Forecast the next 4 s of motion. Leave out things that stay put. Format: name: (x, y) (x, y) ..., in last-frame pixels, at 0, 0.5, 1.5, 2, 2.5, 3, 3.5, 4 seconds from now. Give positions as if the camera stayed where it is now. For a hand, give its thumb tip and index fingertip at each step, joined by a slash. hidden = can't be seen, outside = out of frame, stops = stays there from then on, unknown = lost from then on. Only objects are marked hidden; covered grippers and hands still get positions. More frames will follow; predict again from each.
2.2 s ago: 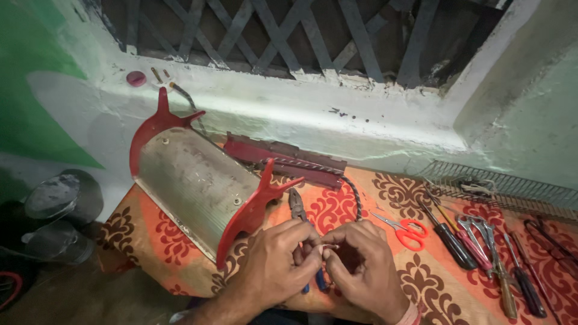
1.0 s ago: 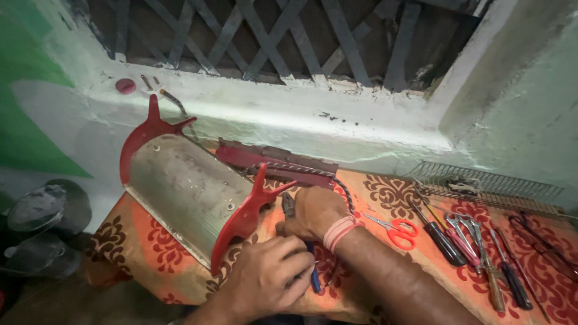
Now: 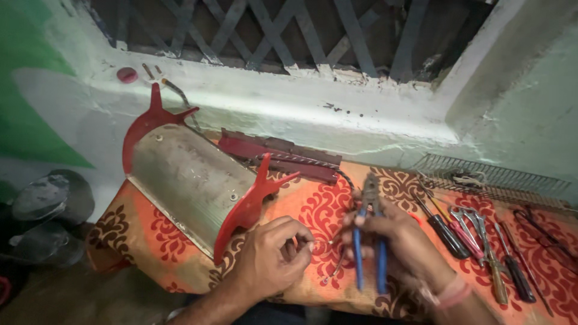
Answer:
blue-handled pliers: (370, 217) (359, 262) (364, 263) (391, 244) (383, 240) (368, 261) (341, 285) (343, 278)
braided power cord with two wire ends: (350, 185) (351, 194) (357, 193) stops
left hand: (309, 246)/(307, 241) (314, 242)/(311, 243) (315, 218)/(315, 222) (311, 221)/(313, 222) (310, 222)/(311, 224) (308, 224)/(308, 227) (311, 230)/(309, 233) (315, 231)/(316, 233)
right hand: (360, 215)/(352, 196) (357, 293)/(343, 281) outside/(351, 274) (374, 281)/(361, 274) (376, 282)/(363, 261) (368, 290)/(349, 285) (338, 314)/(336, 317) (338, 298)/(337, 283)

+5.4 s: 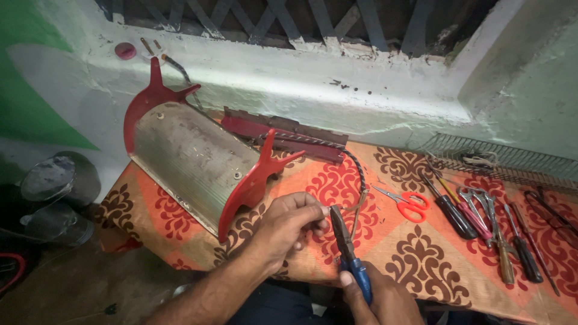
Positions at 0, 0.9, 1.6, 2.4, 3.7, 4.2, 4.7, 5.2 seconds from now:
left hand: (323, 209)/(322, 215) (322, 213)/(320, 219) (320, 212)/(324, 219) (313, 223)/(315, 212) (323, 220)/(319, 211) (324, 216)/(318, 209) stops

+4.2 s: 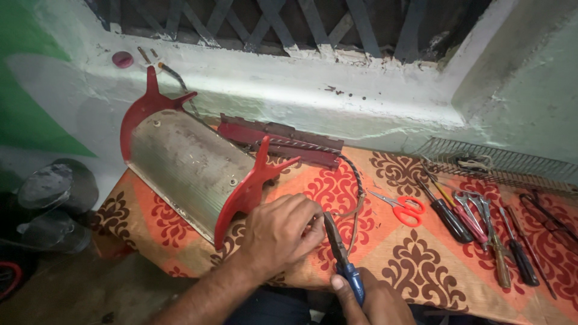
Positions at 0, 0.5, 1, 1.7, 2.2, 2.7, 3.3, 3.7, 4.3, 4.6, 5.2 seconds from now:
blue-handled pliers: (342, 261) (342, 260) (342, 260) (342, 258) (344, 265) (346, 269) (373, 284) (424, 249) (419, 239) stops
left hand: (320, 221)/(315, 214) (322, 220)/(314, 216) (321, 220)/(313, 217) (322, 218)/(314, 214) (323, 226)/(315, 222) (326, 232)/(319, 227) (321, 229)/(315, 226) (311, 227)/(312, 219) (314, 228)/(313, 220) stops
right hand: (335, 275)/(346, 277) (333, 275)/(345, 274) (333, 275)/(345, 271) (334, 271)/(348, 266) (348, 293)/(347, 277) (347, 301)/(358, 290) (381, 305)/(379, 283) (430, 264)/(436, 250) (367, 251)/(370, 227) (330, 230)/(329, 220) (326, 231)/(331, 222)

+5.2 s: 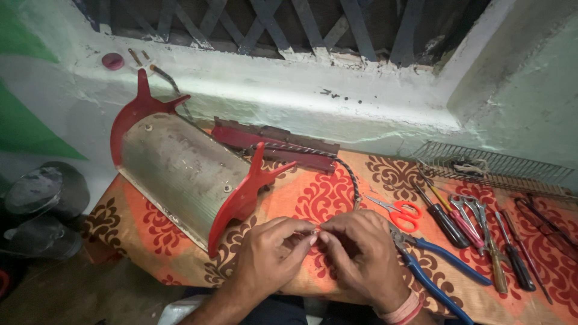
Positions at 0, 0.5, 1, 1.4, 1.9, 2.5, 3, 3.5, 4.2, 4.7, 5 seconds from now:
left hand: (311, 238)/(308, 228) (311, 239)/(309, 232) (314, 239)/(312, 231) (314, 239)/(312, 233) (296, 235)/(301, 221) (337, 260)/(334, 247) (311, 245)/(323, 223) (329, 246)/(330, 238) (335, 263)/(332, 241) (323, 237)/(321, 232) (314, 236)/(315, 230)
right hand: (323, 238)/(328, 229) (322, 239)/(327, 232) (324, 241)/(329, 233) (324, 239)/(329, 232) (352, 268)/(344, 258) (350, 247)/(348, 240) (348, 244)/(348, 239) (353, 264)/(349, 253) (352, 245)/(349, 230) (355, 258)/(350, 243) (389, 277)/(384, 241)

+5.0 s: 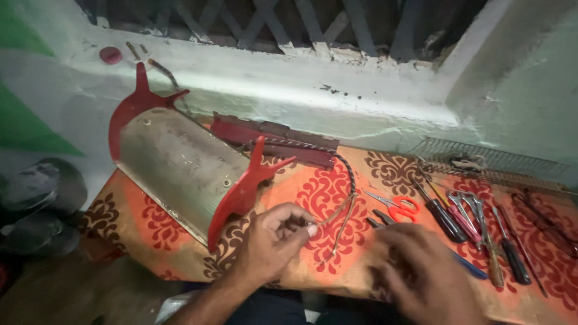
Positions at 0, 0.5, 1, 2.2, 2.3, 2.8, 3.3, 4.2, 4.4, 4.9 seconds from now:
blue-handled pliers: (397, 229) (412, 248) (407, 241) (335, 287) stops
left hand: (312, 231)/(313, 224) (310, 235)/(310, 230) (307, 238)/(309, 229) (306, 248)/(311, 237) stops
right hand: (387, 271)/(382, 235) (419, 272)/(433, 242) (401, 299)/(390, 263) (337, 306)/(336, 289) (336, 306)/(335, 289) (329, 304)/(334, 285) (329, 302)/(334, 284) (328, 303)/(333, 284) (328, 302)/(331, 287) (323, 303)/(330, 292)

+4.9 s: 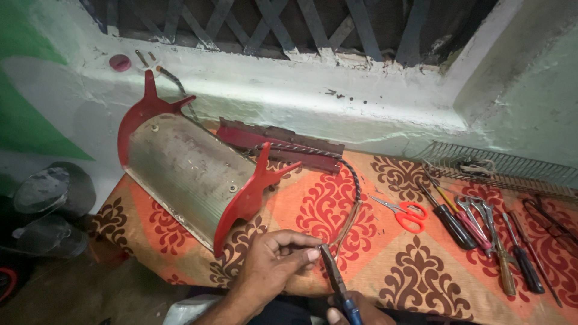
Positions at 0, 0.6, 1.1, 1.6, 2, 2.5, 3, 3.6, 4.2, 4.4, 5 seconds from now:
blue-handled pliers: (340, 292) (341, 293) (341, 293) (340, 292) (342, 291) (347, 290) (346, 290) (350, 257) (353, 249) stops
left hand: (315, 254)/(320, 244) (310, 255)/(311, 247) (313, 257)/(313, 247) (316, 253)/(312, 247) (317, 253)/(314, 246) (318, 251)/(317, 240) (321, 250)/(318, 241) (317, 226)/(314, 217) (320, 217)/(316, 209) stops
right hand: (330, 309)/(337, 297) (333, 308)/(337, 302) (331, 307)/(336, 299) (330, 305)/(336, 296) (331, 305)/(337, 295) (339, 303)/(339, 300) (338, 299)/(338, 300) (340, 271)/(351, 288) (343, 261)/(350, 279) (342, 262)/(348, 276) (340, 261)/(344, 270)

